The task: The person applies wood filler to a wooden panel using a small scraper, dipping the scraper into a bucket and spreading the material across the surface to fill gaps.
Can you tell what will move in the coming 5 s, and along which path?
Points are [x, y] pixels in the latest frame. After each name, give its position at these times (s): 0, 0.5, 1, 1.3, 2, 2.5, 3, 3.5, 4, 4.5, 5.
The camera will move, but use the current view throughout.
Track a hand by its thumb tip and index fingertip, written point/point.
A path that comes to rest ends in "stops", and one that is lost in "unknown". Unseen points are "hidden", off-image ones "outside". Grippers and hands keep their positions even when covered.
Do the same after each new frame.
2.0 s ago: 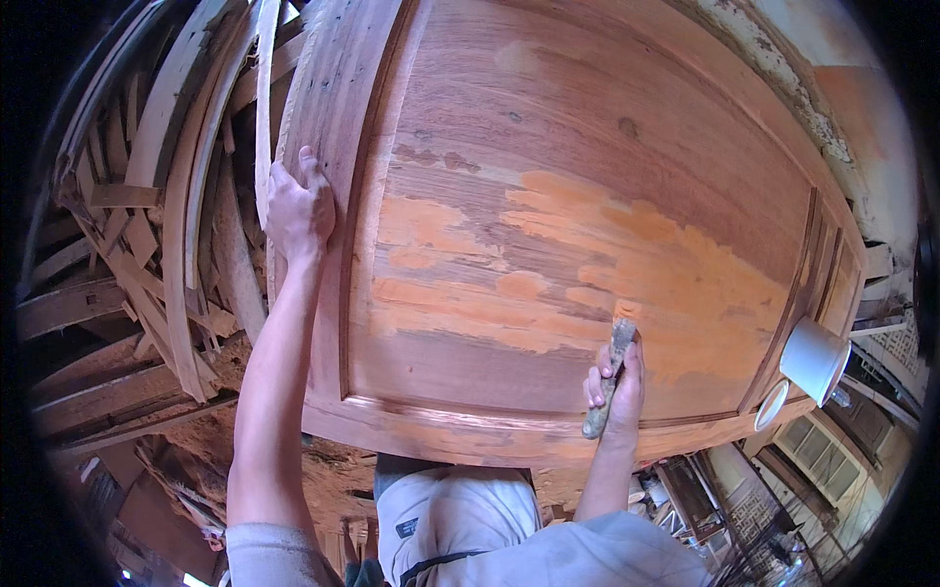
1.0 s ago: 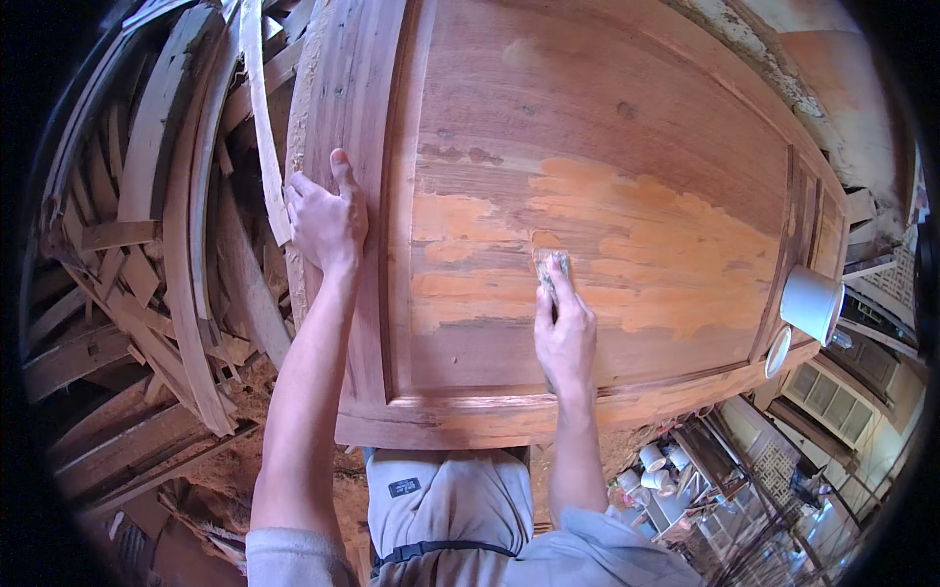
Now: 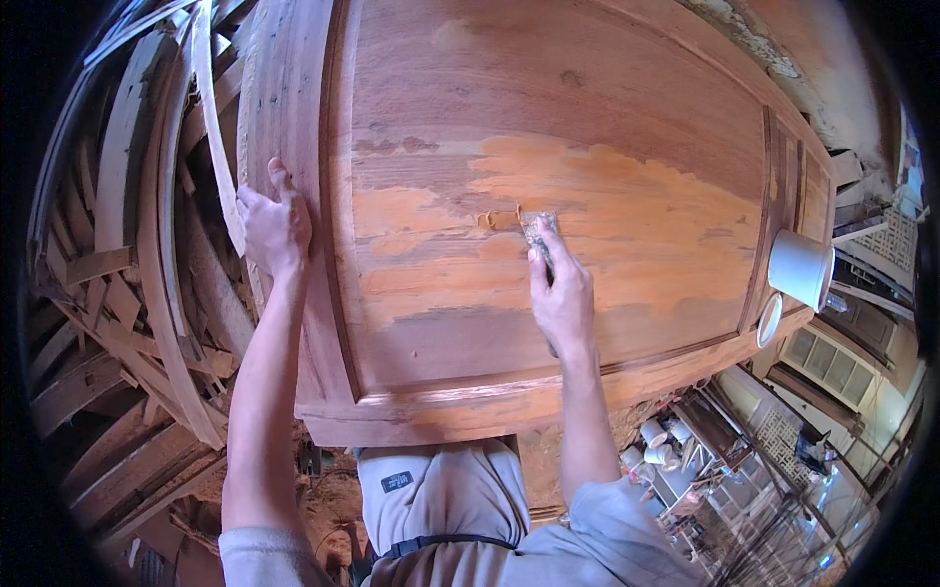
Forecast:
small metal putty scraper: [542, 252] [573, 245] [498, 238] [544, 223] [584, 268] [589, 256] [566, 233] [619, 312] [487, 300] [439, 176] [466, 216]
right hand: [542, 248]/[549, 218] [566, 243]/[575, 214] [495, 253]/[494, 228] [546, 237]/[532, 218] [577, 264]/[582, 232] [583, 257]/[591, 228] [568, 248]/[561, 224] [608, 296]/[612, 263] [468, 304]/[491, 260] [424, 191]/[450, 142] [461, 221]/[465, 179]

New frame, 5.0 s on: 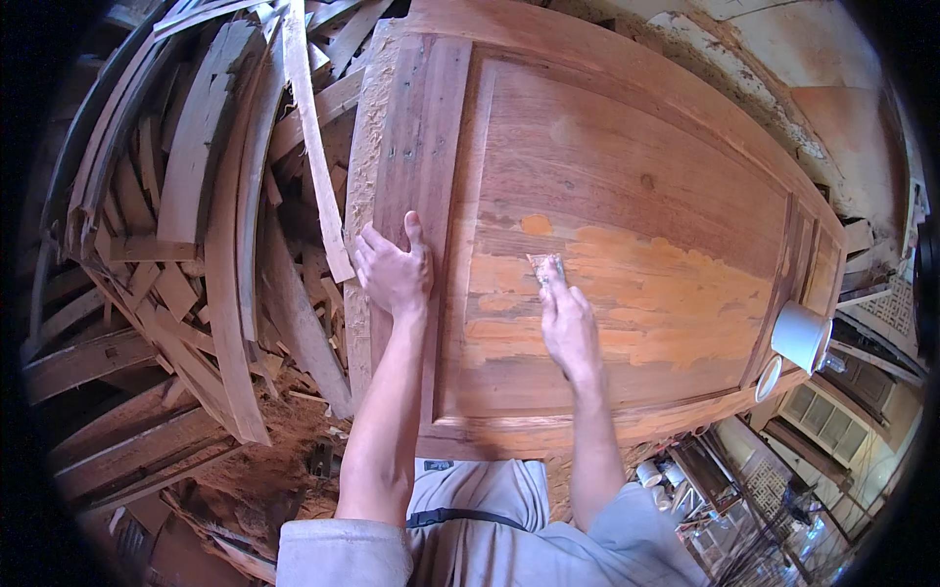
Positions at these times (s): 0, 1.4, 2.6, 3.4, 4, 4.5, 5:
small metal putty scraper: [552, 285] [548, 275] [539, 255] [582, 247] [505, 244] [507, 242] [515, 245]
right hand: [548, 288]/[554, 255] [549, 296]/[545, 264] [532, 268]/[529, 240] [589, 267]/[582, 254] [503, 254]/[505, 225] [493, 255]/[497, 225] [510, 261]/[508, 231]

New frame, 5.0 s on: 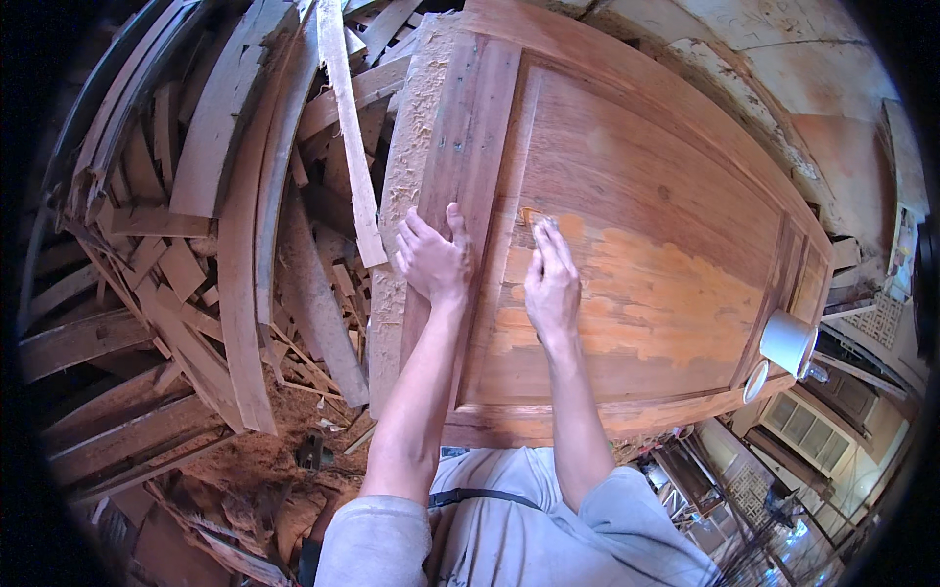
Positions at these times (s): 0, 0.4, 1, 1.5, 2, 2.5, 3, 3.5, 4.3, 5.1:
small metal putty scraper: [546, 242] [539, 244] [549, 250] [563, 254] [539, 226] [556, 228] [586, 264] [549, 231] [555, 242] [557, 207]
right hand: [541, 256]/[541, 229] [526, 264]/[529, 237] [537, 264]/[539, 235] [560, 262]/[555, 234] [535, 241]/[528, 211] [567, 255]/[548, 232] [579, 257]/[574, 233] [547, 245]/[543, 217] [556, 246]/[546, 229] [561, 210]/[553, 190]

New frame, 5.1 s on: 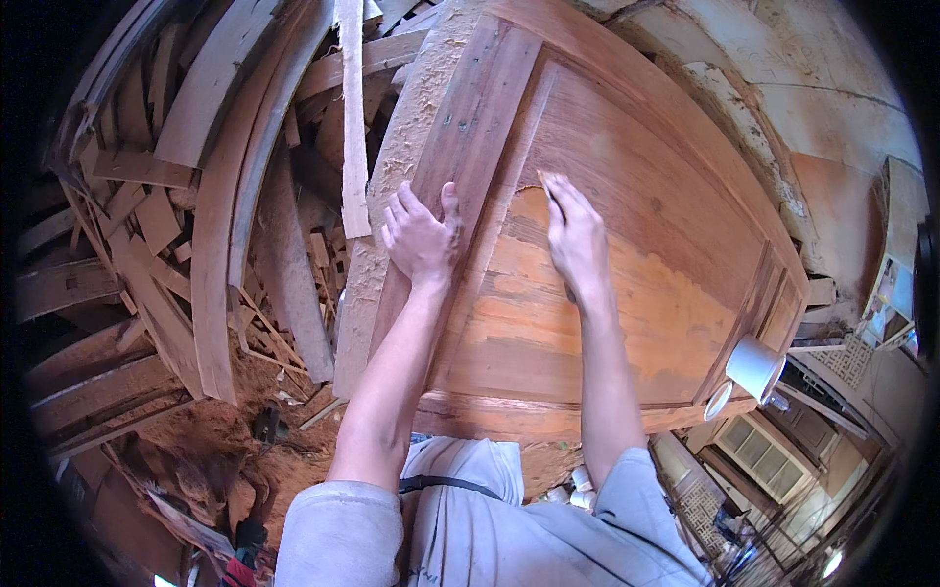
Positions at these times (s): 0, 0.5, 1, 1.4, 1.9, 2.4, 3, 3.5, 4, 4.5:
small metal putty scraper: [555, 201] [547, 244] [560, 203] [554, 265] [587, 413] [578, 465] [576, 462] [577, 435] [555, 421] [542, 367]
left hand: [449, 186]/[404, 186] [450, 185]/[405, 185] [444, 182]/[398, 183] [442, 183]/[399, 184] [481, 335]/[474, 318] [553, 437]/[547, 423] [539, 423]/[534, 413] [346, 320]/[347, 313] [324, 315]/[320, 306] [345, 307]/[342, 301]
right hand: [559, 205]/[553, 184] [557, 248]/[545, 224] [565, 205]/[555, 190] [556, 261]/[544, 247] [585, 409]/[593, 379] [570, 471]/[583, 451] [570, 464]/[581, 444] [594, 420]/[593, 398] [573, 404]/[556, 387] [548, 366]/[547, 365]

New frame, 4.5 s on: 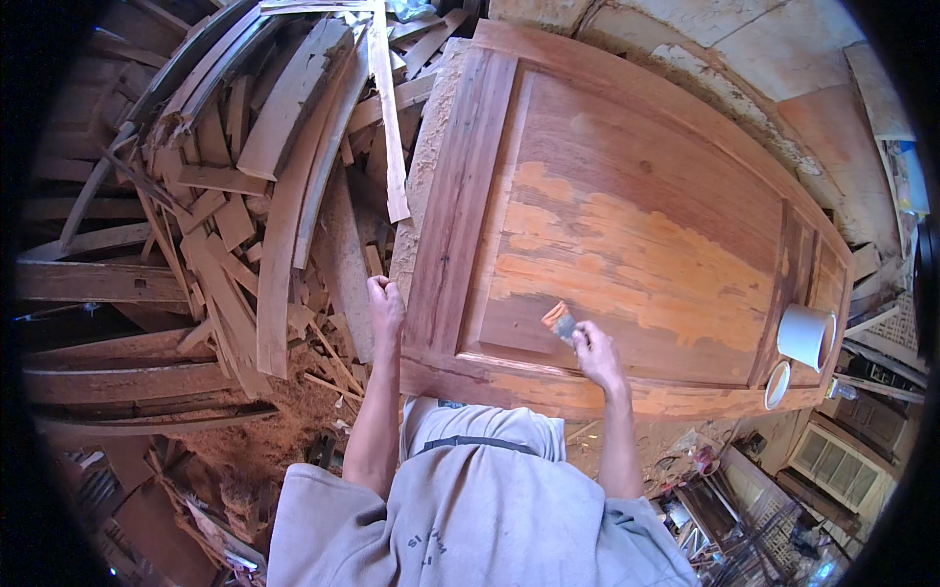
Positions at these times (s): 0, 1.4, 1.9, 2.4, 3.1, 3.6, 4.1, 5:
small metal putty scraper: [570, 333] [565, 269] [608, 264] [587, 187] [591, 172] [597, 182] [590, 179] [596, 399]
left hand: [389, 283]/[387, 281] [420, 189]/[416, 195] [463, 150]/[432, 146] [462, 150]/[431, 146] [465, 150]/[434, 146] [468, 151]/[435, 147] [466, 150]/[432, 147] [455, 143]/[425, 141]
right hand: [575, 329]/[576, 333] [560, 254]/[557, 258] [622, 245]/[612, 237] [580, 196]/[589, 176] [593, 179]/[590, 172] [598, 189]/[599, 175] [594, 187]/[594, 174] [609, 387]/[598, 395]

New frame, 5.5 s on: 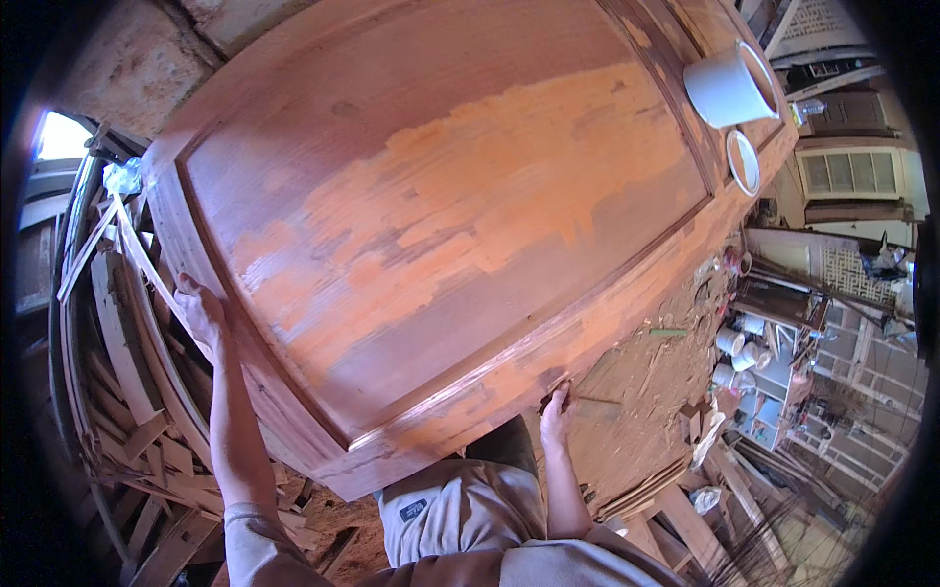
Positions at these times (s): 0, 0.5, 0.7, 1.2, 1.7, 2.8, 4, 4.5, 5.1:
small metal putty scraper: [555, 392] [551, 411] [580, 424] [593, 360] [529, 383] [788, 161] [760, 89] [746, 86] [746, 83]
left hand: [184, 274]/[186, 286] [175, 284]/[168, 285] [209, 358]/[201, 338] [482, 442]/[481, 429] [452, 471]/[450, 457] [548, 401]/[542, 379] [579, 345]/[574, 344] [604, 347]/[597, 348] [602, 343]/[592, 342]
right hand: [565, 383]/[558, 375] [554, 403]/[549, 409] [591, 408]/[580, 410] [604, 358]/[609, 356] [533, 381]/[541, 370] [789, 162]/[785, 159] [771, 102]/[763, 90] [752, 92]/[745, 89] [752, 82]/[747, 83]

